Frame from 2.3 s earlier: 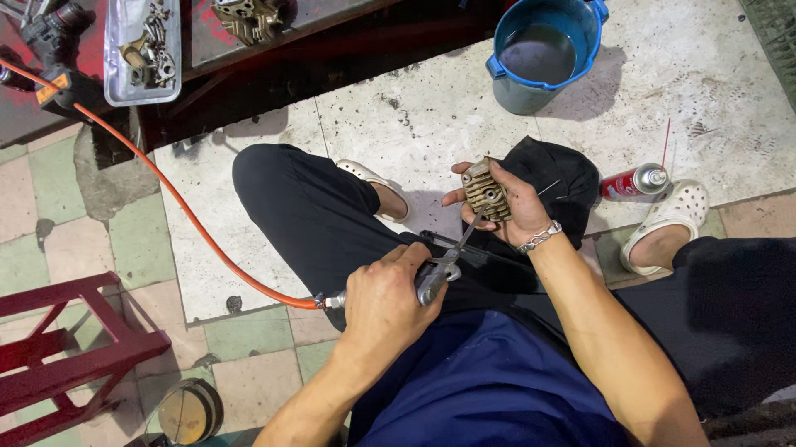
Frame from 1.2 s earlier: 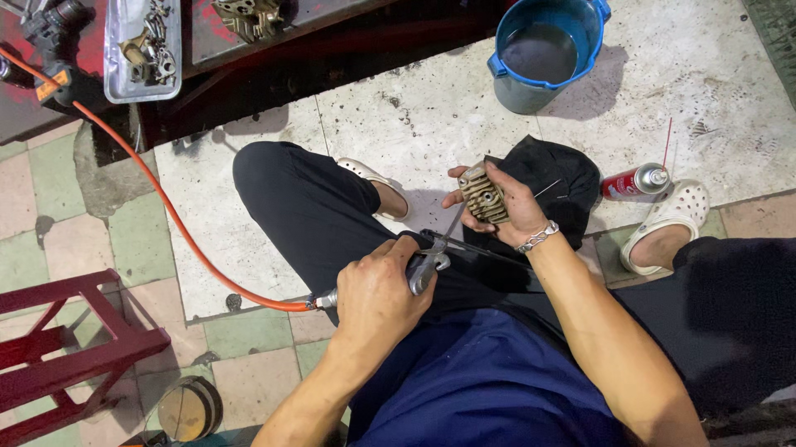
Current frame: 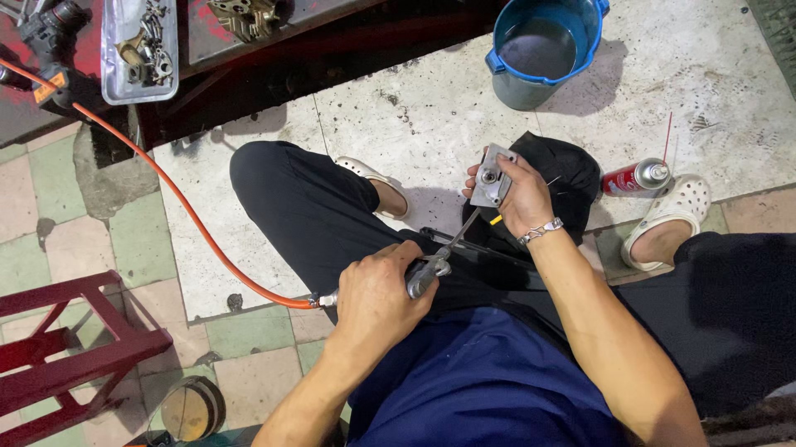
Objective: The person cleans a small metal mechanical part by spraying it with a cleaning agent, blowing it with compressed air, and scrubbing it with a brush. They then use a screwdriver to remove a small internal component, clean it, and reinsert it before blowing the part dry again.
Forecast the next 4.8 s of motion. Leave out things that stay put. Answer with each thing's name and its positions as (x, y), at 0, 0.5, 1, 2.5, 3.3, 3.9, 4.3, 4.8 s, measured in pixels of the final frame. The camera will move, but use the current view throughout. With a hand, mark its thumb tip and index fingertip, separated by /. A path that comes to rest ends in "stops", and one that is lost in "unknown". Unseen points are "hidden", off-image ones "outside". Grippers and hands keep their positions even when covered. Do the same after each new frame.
air blow gun with orange hose: (432, 268) (431, 264) (429, 261) (426, 206) (452, 236) (458, 258) (426, 229) (254, 117)
small finned metal engine cover: (493, 178) (479, 186) (474, 192) (456, 182) (494, 167) (507, 180) (493, 175) (514, 180)
left hand: (434, 276)/(418, 263) (435, 268)/(418, 256) (430, 266)/(414, 252) (431, 194)/(420, 194) (472, 213)/(451, 201) (471, 253)/(452, 238) (444, 228)/(426, 200) (275, 133)/(266, 129)
right hand: (501, 155)/(485, 152) (492, 163)/(469, 157) (480, 177)/(467, 152) (446, 191)/(471, 190) (506, 156)/(493, 149) (522, 164)/(504, 152) (509, 156)/(488, 146) (535, 159)/(513, 158)

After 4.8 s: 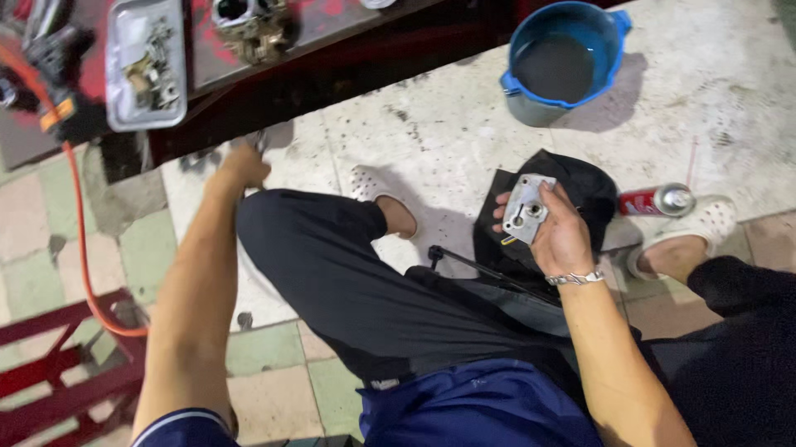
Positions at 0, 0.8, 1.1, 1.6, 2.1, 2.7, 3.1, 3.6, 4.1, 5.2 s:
air blow gun with orange hose: (255, 149) (317, 193) (335, 206) stops
small finned metal engine cover: (526, 207) (746, 138) (753, 140) (788, 153) (775, 159) (701, 184) (541, 182) (563, 129) (492, 322) (484, 154)
blue plastic bucket: (563, 62) (563, 62) (574, 62) (614, 56) (657, 69) stops
black rubber mat: (560, 211) (560, 211) (560, 211) (560, 211) (560, 211) (550, 220) (502, 207) (487, 181) (465, 179) (451, 187)
yellow-handled screwdriver: (509, 240) (509, 240) (509, 240) (509, 240) (509, 240) (509, 240) (509, 240) (509, 240) (457, 197) hidden
left hand: (278, 161)/(269, 157) (498, 108)/(468, 103) (533, 103)/(510, 104) (558, 103)/(556, 103) (609, 94)/(591, 96) (507, 181)/(498, 174) (432, 152)/(430, 146) (427, 128)/(418, 130) (473, 207)/(470, 201) (382, 173)/(376, 176)
right hand: (547, 186)/(524, 183) (762, 96)/(745, 99) (761, 117)/(745, 117) (795, 132)/(780, 131) (779, 140)/(765, 139) (670, 186)/(680, 181) (527, 193)/(547, 164) (547, 138)/(555, 137) (491, 340)/(502, 334) (486, 168)/(491, 146)

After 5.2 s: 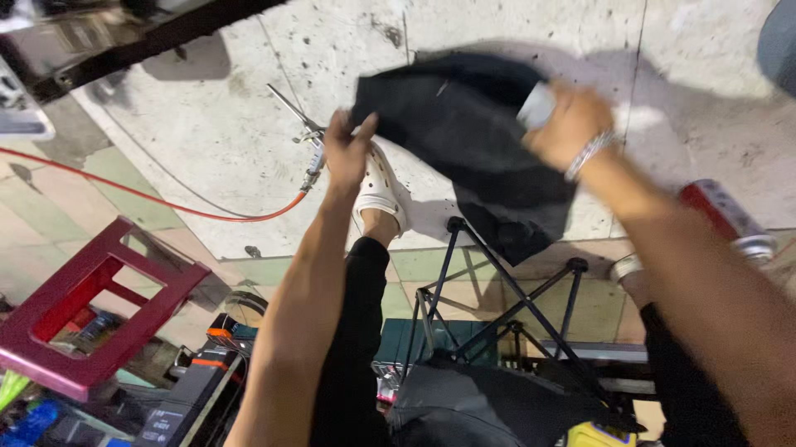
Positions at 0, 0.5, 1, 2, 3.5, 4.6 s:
small finned metal engine cover: (536, 107) (512, 344) (678, 154) (607, 200) (489, 302) (609, 41)
black rubber mat: (475, 143) (373, 183) (435, 42) stops
yellow-handled screwdriver: hidden hidden (508, 43) hidden outside hidden
black folding stool: (498, 354) (498, 354) (498, 354) (498, 354) (429, 288) hidden
left hand: (374, 122)/(365, 122) (273, 150)/(243, 138) (448, 103)/(440, 80) (383, 193)/(363, 199) (357, 293)/(365, 247) (331, 149)/(369, 139)
right hand: (530, 137)/(552, 90) (463, 333)/(479, 310) (669, 130)/(663, 129) (574, 225)/(616, 186) (469, 263)/(494, 246) (584, 38)/outside

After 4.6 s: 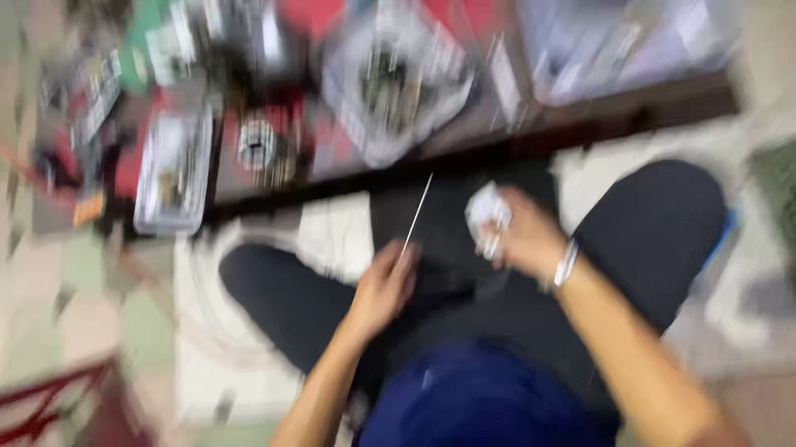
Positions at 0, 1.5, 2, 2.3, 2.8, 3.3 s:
small finned metal engine cover: (488, 217) hidden hidden (509, 108) stops
blue plastic bucket: (721, 236) (605, 240) (507, 232) (439, 260) (424, 269) (398, 245)
yellow-handled screwdriver: (414, 223) (558, 242) (457, 220) (395, 249) (406, 238) (418, 225)
left hand: (406, 245)/(416, 249) (568, 240)/(554, 241) (464, 247)/(454, 245) (398, 272)/(390, 267) (384, 282)/(371, 276) (424, 268)/(410, 246)
right hand: (480, 211)/(483, 198) (644, 236)/(651, 237) (546, 214)/(550, 207) (476, 245)/(481, 242) (458, 261)/(467, 236) (413, 243)/(405, 251)

